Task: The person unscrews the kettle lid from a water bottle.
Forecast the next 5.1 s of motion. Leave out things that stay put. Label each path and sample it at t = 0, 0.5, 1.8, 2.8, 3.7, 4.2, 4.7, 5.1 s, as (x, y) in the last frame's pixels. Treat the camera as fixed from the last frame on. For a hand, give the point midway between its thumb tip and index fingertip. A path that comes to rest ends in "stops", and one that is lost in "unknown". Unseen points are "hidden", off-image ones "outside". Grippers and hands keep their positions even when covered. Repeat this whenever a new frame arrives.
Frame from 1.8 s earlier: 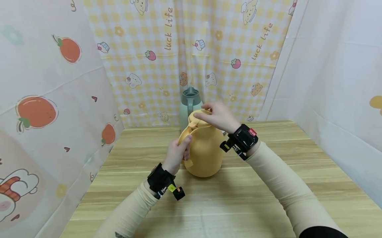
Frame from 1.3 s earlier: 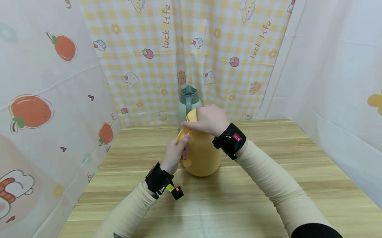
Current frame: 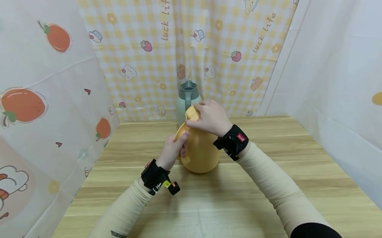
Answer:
right hand: (190, 118) (192, 115) (194, 116) (195, 116) (196, 116) (198, 115) stops

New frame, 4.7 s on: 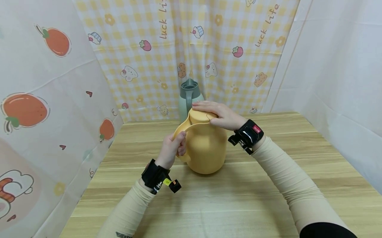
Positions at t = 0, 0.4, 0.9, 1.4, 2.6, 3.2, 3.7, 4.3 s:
right hand: (199, 114) (200, 113) (200, 113) (206, 103) (192, 115) (190, 114) (195, 112) (190, 147)

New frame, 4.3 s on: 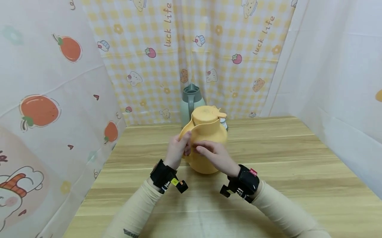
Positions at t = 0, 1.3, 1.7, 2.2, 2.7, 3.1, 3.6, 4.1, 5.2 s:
left hand: (186, 139) (199, 139) (203, 107) (215, 117) (217, 116) (218, 115) (218, 113) (219, 113) (209, 116)
right hand: (193, 146) (196, 139) (195, 143) stops

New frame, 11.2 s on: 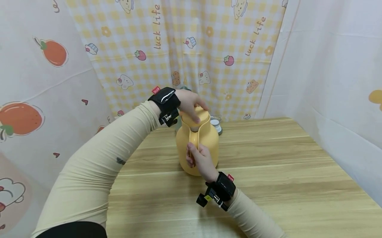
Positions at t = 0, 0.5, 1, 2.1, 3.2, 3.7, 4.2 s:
left hand: (202, 115) (203, 114) (201, 116) (189, 100) (196, 150) stops
right hand: (185, 149) (186, 150) (186, 149) (185, 149) (198, 105) (183, 108) (180, 115)

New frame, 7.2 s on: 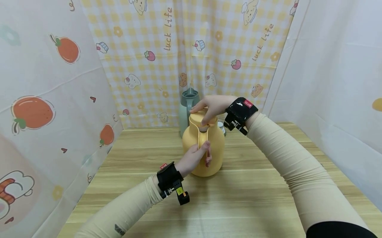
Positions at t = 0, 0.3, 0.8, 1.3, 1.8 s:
right hand: (194, 119) (194, 119) (195, 119) (197, 110) (194, 114)

